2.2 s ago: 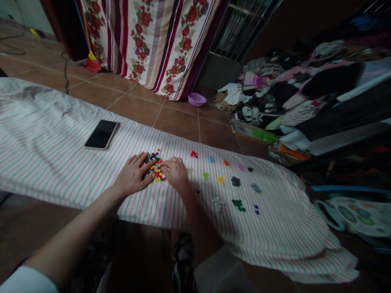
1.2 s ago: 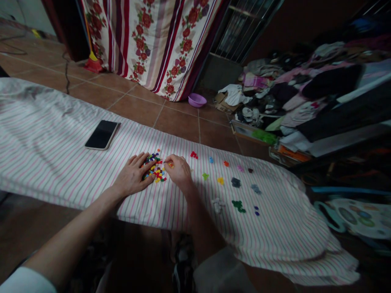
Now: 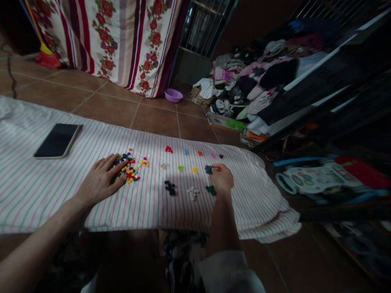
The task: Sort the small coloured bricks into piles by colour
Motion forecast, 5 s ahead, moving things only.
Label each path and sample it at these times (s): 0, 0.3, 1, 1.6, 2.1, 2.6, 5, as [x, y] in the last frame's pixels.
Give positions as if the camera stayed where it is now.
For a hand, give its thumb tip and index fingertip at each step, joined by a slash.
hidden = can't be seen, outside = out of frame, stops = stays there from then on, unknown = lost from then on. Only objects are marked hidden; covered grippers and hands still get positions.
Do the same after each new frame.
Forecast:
small brown brick: hidden hidden hidden hidden hidden [132, 163] [220, 155]
right hand: [216, 169]/[212, 166] [214, 170]/[210, 167] [181, 157]/[178, 155] [137, 169]/[134, 168] [135, 169]/[134, 167] [135, 167]/[133, 166] [221, 157]/[219, 156]

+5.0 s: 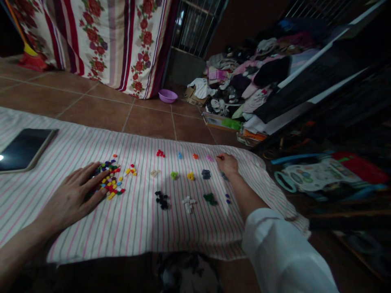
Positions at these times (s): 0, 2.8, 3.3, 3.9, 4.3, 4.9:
small brown brick: hidden hidden hidden [112, 167] [120, 167] [164, 160]
left hand: [103, 190]/[110, 172] [96, 203]/[99, 178] [103, 206]/[101, 177] [102, 206]/[103, 177] [101, 206]/[102, 177] [99, 207]/[101, 179]

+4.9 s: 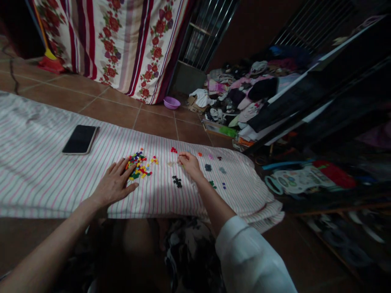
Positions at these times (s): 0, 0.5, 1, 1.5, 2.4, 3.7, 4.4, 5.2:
small brown brick: [179, 155] [201, 157] [222, 158] [222, 158] hidden hidden hidden hidden

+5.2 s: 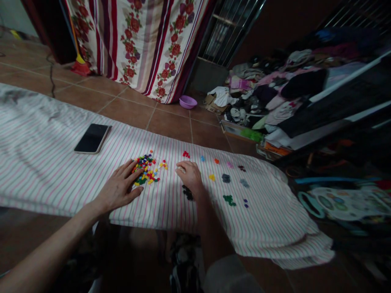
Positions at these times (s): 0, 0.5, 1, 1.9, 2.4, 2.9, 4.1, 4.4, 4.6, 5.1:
small orange brick: [152, 151] [152, 151] [152, 151] hidden hidden hidden [172, 158] [201, 159] [219, 163] [222, 160]
left hand: [141, 187]/[144, 170] [142, 187]/[144, 168] [141, 184]/[142, 165] [154, 168]/[158, 159] [145, 161]/[146, 156] [140, 171]/[144, 164] [146, 174]/[145, 162] stops
right hand: [179, 169]/[176, 167] [165, 167]/[164, 162] [156, 166]/[150, 163] [164, 167]/[157, 166] [161, 170]/[154, 169] [156, 171]/[154, 169] [172, 162]/[172, 160] [201, 162]/[200, 159] [217, 166]/[216, 163] [225, 164]/[221, 162]

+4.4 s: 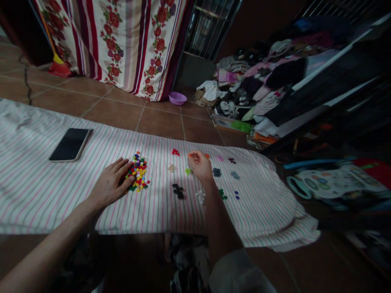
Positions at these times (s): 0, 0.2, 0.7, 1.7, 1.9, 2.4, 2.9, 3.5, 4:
small orange brick: [190, 155] [208, 158] [212, 155] hidden hidden hidden hidden hidden hidden
small yellow brick: hidden hidden hidden hidden hidden hidden [146, 169] [157, 171] [206, 172]
left hand: [132, 177]/[133, 164] [132, 177]/[134, 164] [132, 177]/[134, 165] [125, 174]/[131, 165] [119, 179]/[124, 168] [125, 200]/[117, 173] [131, 193]/[122, 169] [125, 184]/[120, 170] [118, 186]/[122, 176]
right hand: [190, 158]/[189, 156] [207, 161]/[205, 159] [215, 158]/[211, 156] [200, 158]/[195, 155] [171, 170]/[166, 170] [148, 171]/[142, 171] [148, 171]/[144, 172] [159, 175]/[155, 174] [209, 174]/[203, 172]

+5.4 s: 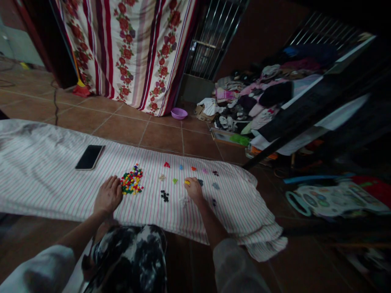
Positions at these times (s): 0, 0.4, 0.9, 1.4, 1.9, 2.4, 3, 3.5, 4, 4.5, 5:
small yellow brick: hidden hidden hidden hidden [141, 177] [148, 177] [187, 180] [185, 179] [185, 181] hidden hidden
right hand: [187, 184]/[184, 182] [185, 184]/[183, 181] [181, 179]/[180, 177] [144, 180]/[140, 181] [141, 180]/[140, 180] [148, 180]/[146, 178] [189, 181]/[186, 181] [187, 181]/[184, 178] [185, 183]/[182, 180] [182, 179]/[181, 177] [140, 192]/[137, 192]

